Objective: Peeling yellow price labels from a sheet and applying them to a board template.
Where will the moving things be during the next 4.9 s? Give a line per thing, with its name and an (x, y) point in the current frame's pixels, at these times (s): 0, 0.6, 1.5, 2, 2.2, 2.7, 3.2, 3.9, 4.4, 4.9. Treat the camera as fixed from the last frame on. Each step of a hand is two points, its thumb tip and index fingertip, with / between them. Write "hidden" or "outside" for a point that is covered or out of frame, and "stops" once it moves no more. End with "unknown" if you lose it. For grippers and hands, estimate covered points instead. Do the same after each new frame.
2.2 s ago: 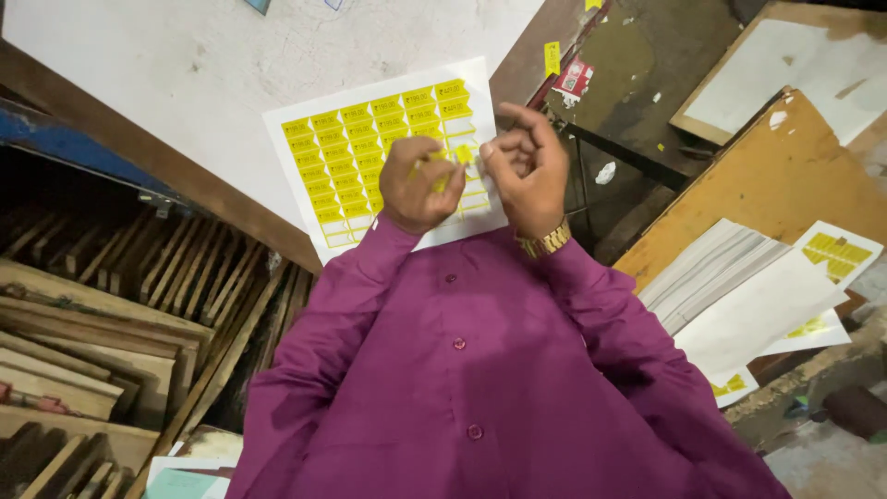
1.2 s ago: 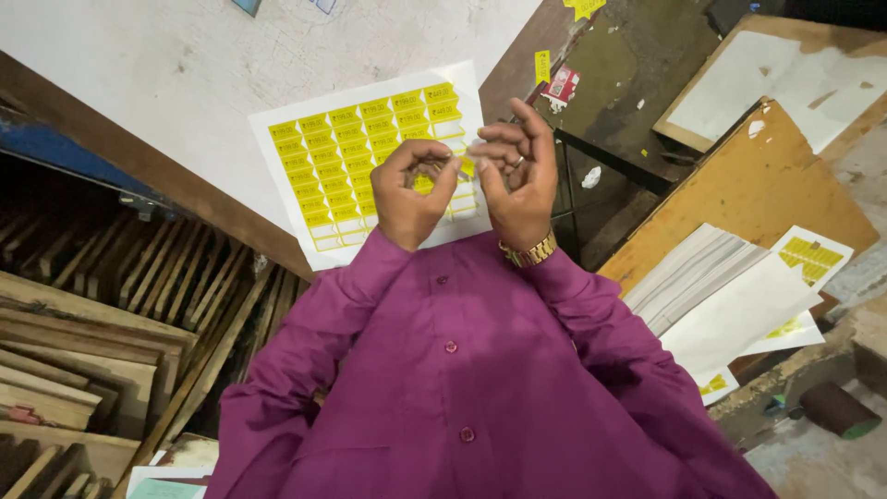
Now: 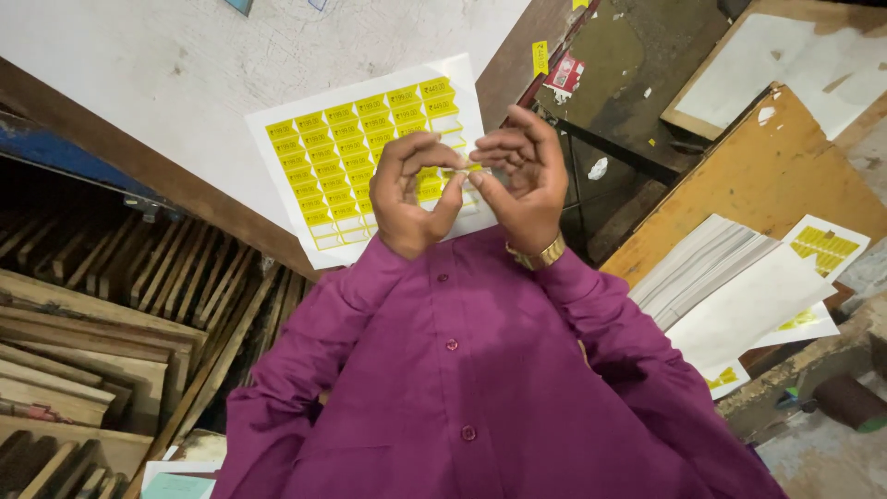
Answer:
yellow price label: (470, 168) (459, 205) (476, 235) (498, 231) (488, 222) (498, 198) (487, 193) (484, 233) (484, 210) (488, 215)
left hand: (459, 178)/(429, 138) (449, 190)/(442, 157) (478, 248)/(437, 188) (442, 278)/(429, 174) (407, 251)/(461, 188) (463, 267)/(477, 192) (449, 261)/(472, 192) (436, 263)/(461, 198) (451, 263)/(474, 207) (465, 261)/(478, 203)
right hand: (475, 174)/(518, 110) (488, 224)/(482, 154) (482, 241)/(486, 158) (505, 236)/(551, 166) (494, 220)/(551, 139) (490, 202)/(569, 149) (483, 210)/(567, 156) (482, 232)/(570, 234) (481, 215)/(535, 184) (488, 218)/(502, 226)

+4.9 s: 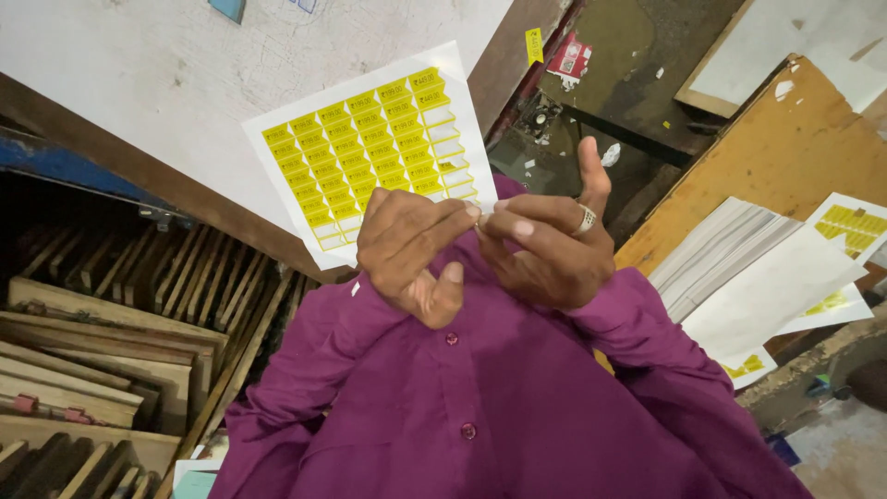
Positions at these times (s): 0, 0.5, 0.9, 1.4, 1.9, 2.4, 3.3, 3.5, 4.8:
sheet of yellow price labels: (374, 155) (374, 155) (374, 155) (390, 146) (375, 153) (352, 149) (363, 149) (357, 157) (376, 157)
yellow price label: (480, 215) (548, 128) hidden hidden hidden hidden hidden hidden hidden
yellow price label: (431, 96) (431, 96) (431, 96) (431, 96) hidden hidden (420, 89) (410, 95) (425, 103)
left hand: (459, 264)/(467, 204) (421, 177)/(440, 169) (411, 131)/(402, 127) (441, 135)/(442, 100) (449, 110)/(445, 94) (437, 101)/(433, 94) (430, 121)/(424, 90) (436, 125)/(425, 95) (426, 122)/(424, 117)
right hand: (481, 218)/(494, 225) (548, 120)/(617, 77) outside (504, 123)/(508, 120) (472, 110)/(472, 63) (470, 116)/(474, 58) (460, 107)/(457, 91) (457, 104)/(460, 99) (460, 111)/(457, 86)

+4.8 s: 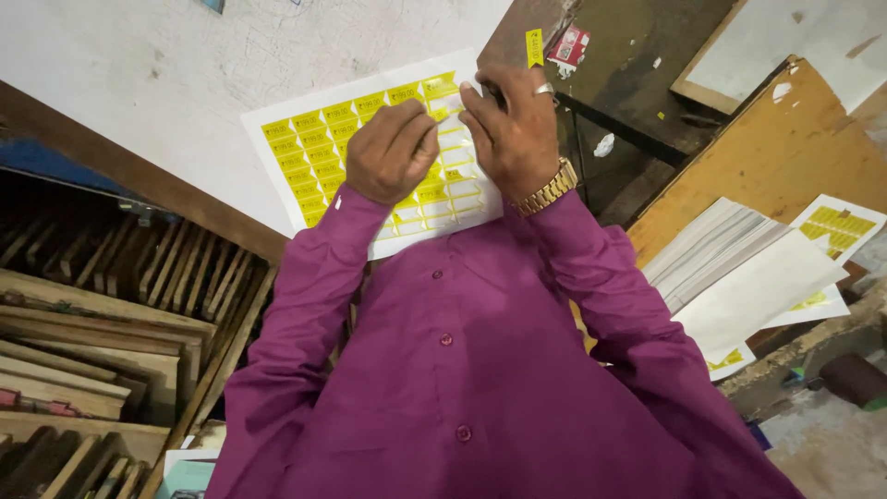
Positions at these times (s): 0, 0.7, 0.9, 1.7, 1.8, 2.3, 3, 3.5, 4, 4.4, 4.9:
yellow price label: (439, 115) (449, 159) (445, 161) (430, 192) (428, 193) (417, 168) (334, 32) (369, 78) (368, 82) (348, 36) outside
left hand: (429, 122)/(428, 117) (448, 161)/(424, 148) (442, 165)/(430, 146) (445, 184)/(439, 175) (446, 183)/(439, 175) (429, 170)/(415, 158) (413, 124)/(406, 84) (441, 119)/(411, 79) (444, 123)/(419, 80) (421, 118)/(397, 64) (372, 58)/outside
right hand: (465, 114)/(464, 89) (462, 149)/(463, 113) (459, 154)/(462, 107) (459, 178)/(470, 139) (458, 177)/(469, 138) (488, 177)/(538, 119) (434, 113)/(432, 92) (463, 115)/(462, 108) (456, 127)/(456, 112) (475, 107)/(491, 79) (433, 41)/outside

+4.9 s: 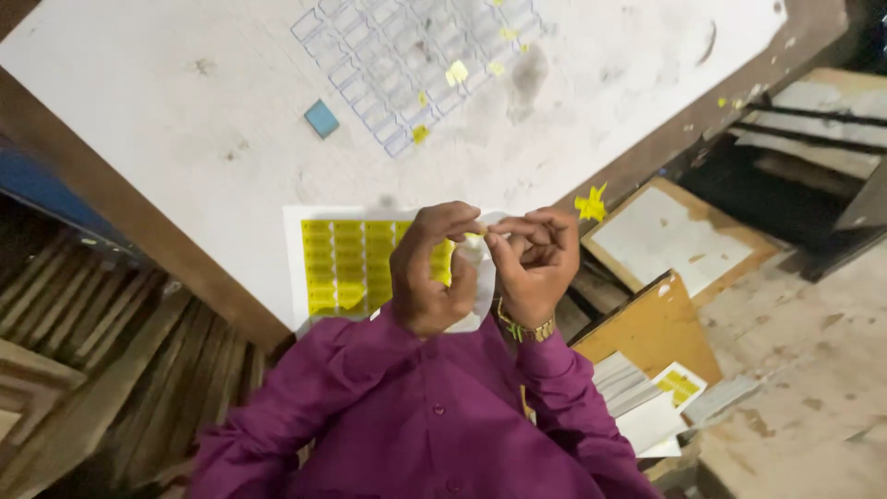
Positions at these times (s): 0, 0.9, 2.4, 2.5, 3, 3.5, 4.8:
yellow price label: (474, 233) hidden hidden hidden hidden hidden (512, 317)
left hand: (461, 250)/(466, 210) (416, 31)/outside outside outside outside outside (511, 317)/(510, 312)
right hand: (492, 234)/(529, 221) (540, 56)/(594, 8) outside outside outside outside (568, 331)/(597, 307)

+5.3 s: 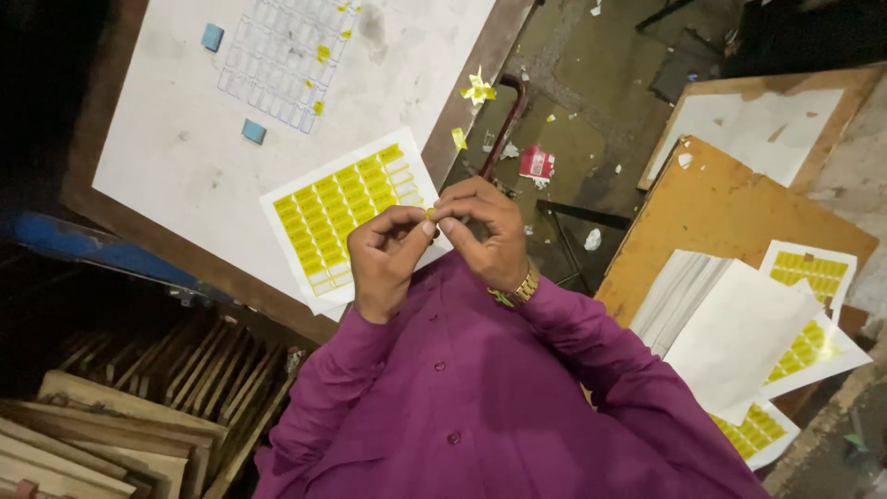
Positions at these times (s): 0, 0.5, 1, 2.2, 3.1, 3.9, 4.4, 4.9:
sheet of yellow price labels: (358, 219) (358, 219) (358, 219) (383, 225) (383, 227) (389, 231) (391, 230) (387, 220)
yellow price label: (391, 152) (391, 152) (391, 152) (391, 152) (434, 165) (434, 167) (432, 164) (426, 180)
left hand: (427, 227)/(429, 217) (429, 234)/(429, 229) (412, 201)/(410, 192) (424, 172)/(418, 162) (424, 166)/(421, 157) (417, 167)/(413, 158) (416, 165)/(412, 156) (411, 176)/(406, 168)
right hand: (446, 222)/(440, 214) (455, 223)/(453, 200) (503, 86)/(532, 48) (442, 182)/(445, 143) (443, 180)/(453, 143) (445, 181)/(451, 147) (443, 173)/(449, 145) (459, 167)/(466, 141)

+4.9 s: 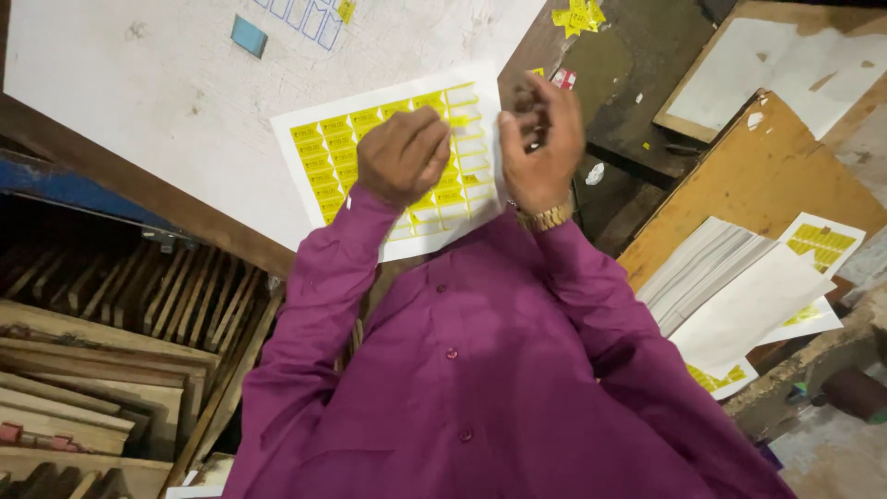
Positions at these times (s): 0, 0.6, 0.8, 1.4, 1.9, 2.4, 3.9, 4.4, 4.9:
yellow price label: (456, 126) (458, 181) (459, 181) (448, 171) (413, 133) hidden hidden hidden hidden
left hand: (444, 131)/(441, 123) (450, 182)/(443, 164) (452, 177)/(447, 164) (447, 173)/(442, 157) (429, 159)/(426, 147) outside outside outside outside
right hand: (506, 118)/(521, 80) (479, 169)/(485, 136) (473, 174)/(480, 141) (487, 182)/(516, 150) (455, 160)/(456, 160) outside outside outside outside

